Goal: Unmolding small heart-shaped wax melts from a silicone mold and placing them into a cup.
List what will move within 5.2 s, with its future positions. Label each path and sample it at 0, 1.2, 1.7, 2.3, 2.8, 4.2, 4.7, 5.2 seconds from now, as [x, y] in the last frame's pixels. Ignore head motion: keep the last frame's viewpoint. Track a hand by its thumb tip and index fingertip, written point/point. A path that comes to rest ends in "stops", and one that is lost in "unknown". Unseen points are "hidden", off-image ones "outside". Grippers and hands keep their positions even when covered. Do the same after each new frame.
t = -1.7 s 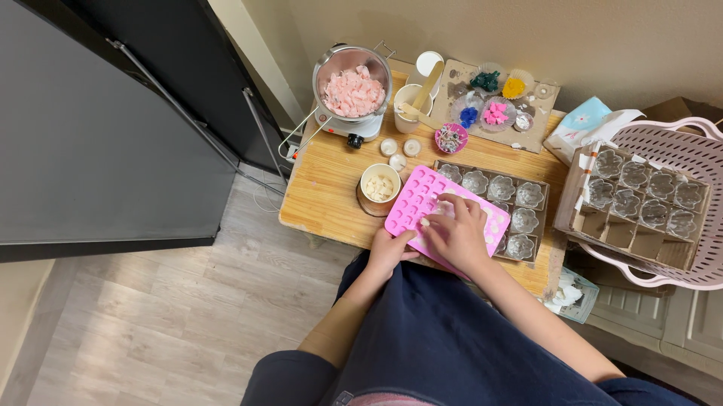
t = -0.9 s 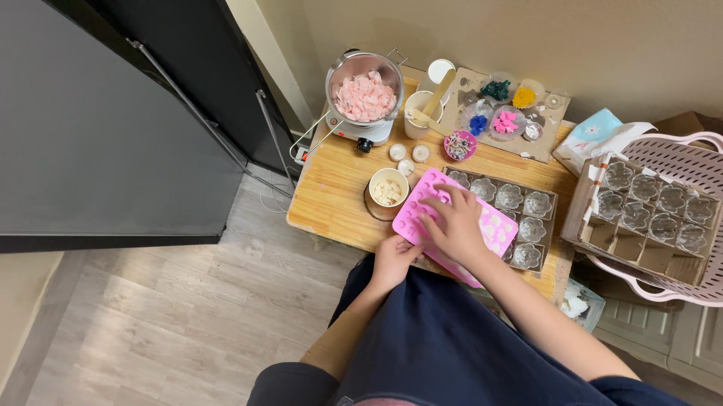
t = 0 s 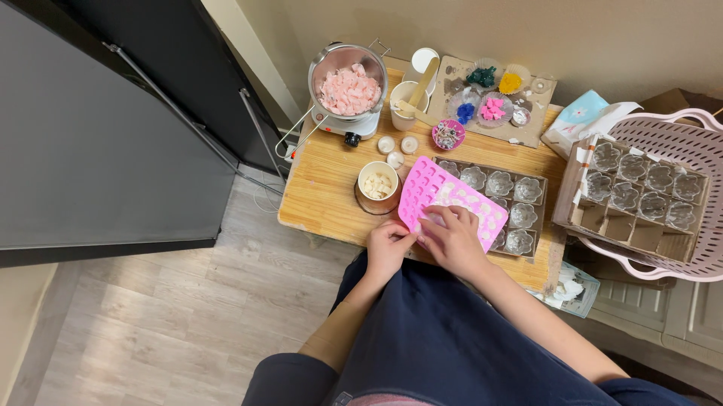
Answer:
small white wax heart: [420, 227] [418, 226] [415, 222] [392, 192] hidden hidden hidden hidden
small white wax heart: hidden hidden hidden hidden hidden [403, 207] [394, 184] hidden
left hand: [415, 234]/[409, 238] [416, 234]/[412, 234] [413, 232]/[413, 231] [414, 232]/[412, 232] [417, 236]/[415, 231] [417, 236]/[416, 229] [422, 239]/[418, 232] [425, 235]/[424, 228]
right hand: [422, 240]/[419, 222] [424, 223]/[423, 216] [415, 230]/[421, 220] [396, 198]/[403, 190] [421, 213]/[418, 199] [408, 211]/[412, 205] [404, 194]/[399, 183] [475, 195]/[478, 178]

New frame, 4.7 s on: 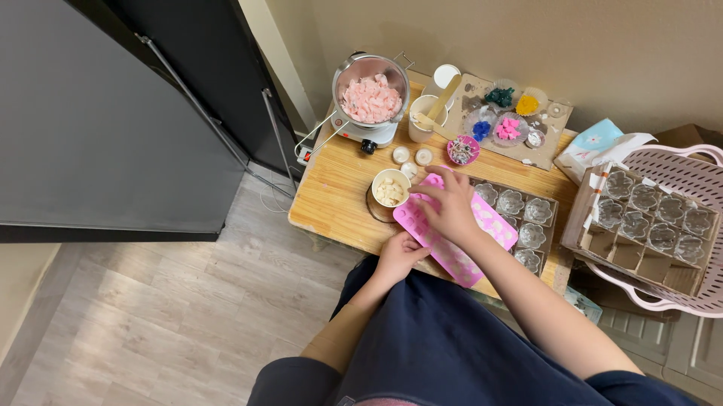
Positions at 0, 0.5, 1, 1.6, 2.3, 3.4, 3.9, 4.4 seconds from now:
small white wax heart: hidden hidden hidden hidden [441, 216] [443, 200] [396, 187] hidden
left hand: [429, 250]/[426, 243] [432, 246]/[432, 239] [435, 226]/[432, 221] [433, 221]/[430, 219] [430, 222]/[428, 218] [423, 221]/[415, 216] [426, 264]/[426, 261] [417, 244]/[421, 243]
right hand: [417, 203]/[414, 193] [487, 210]/[492, 194] [497, 243]/[512, 221] [445, 224]/[446, 203] [440, 226]/[445, 207] [446, 202]/[448, 198] [403, 191]/[403, 183] [477, 197]/[480, 184]

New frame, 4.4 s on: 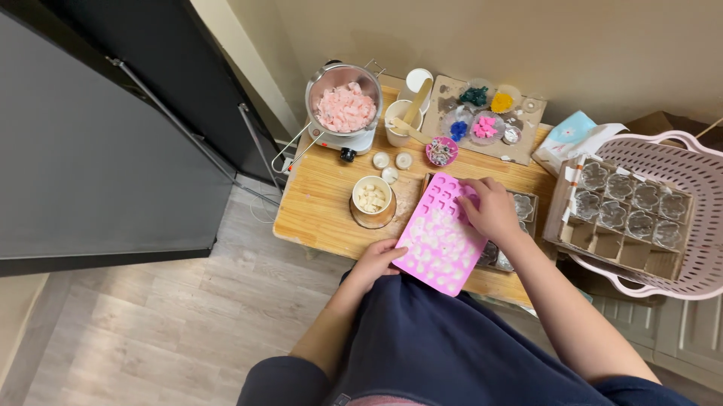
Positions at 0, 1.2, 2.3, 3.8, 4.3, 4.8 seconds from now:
pink silicone mold: [444, 233] [465, 225] [463, 224] [459, 221] stops
small white wax heart: hidden [412, 241] [412, 241] [412, 241] [412, 241] [422, 208]
right hand: [460, 198]/[462, 185] [513, 226]/[522, 220] [422, 250]/[425, 237] [420, 245]/[419, 235] [420, 245]/[423, 234] [424, 212]/[430, 193]

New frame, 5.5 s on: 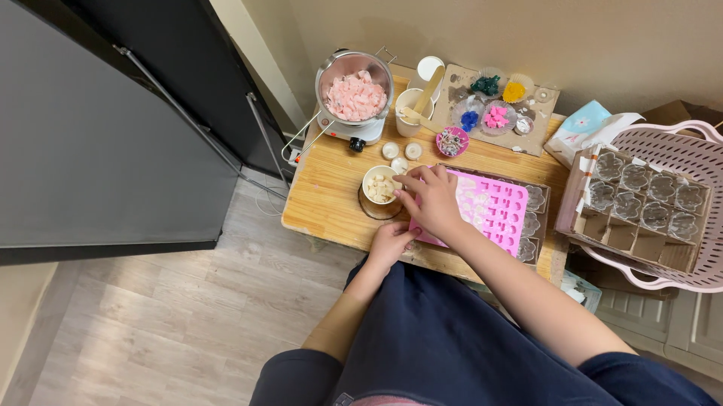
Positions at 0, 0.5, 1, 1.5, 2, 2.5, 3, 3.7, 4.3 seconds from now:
small white wax heart: hidden hidden hidden hidden hidden hidden hidden [430, 231] [411, 206]
left hand: [419, 230]/[419, 230] [422, 240]/[426, 236] [424, 244]/[428, 234] [424, 244]/[427, 234] [421, 241]/[425, 234] [420, 240]/[425, 235] stops
right hand: [397, 195]/[398, 182] [433, 242]/[438, 229] [433, 238]/[439, 231] [436, 236]/[439, 231] [432, 247]/[432, 228] [432, 246]/[432, 225] [430, 249]/[430, 233] [434, 247]/[434, 237] [414, 212]/[416, 205]

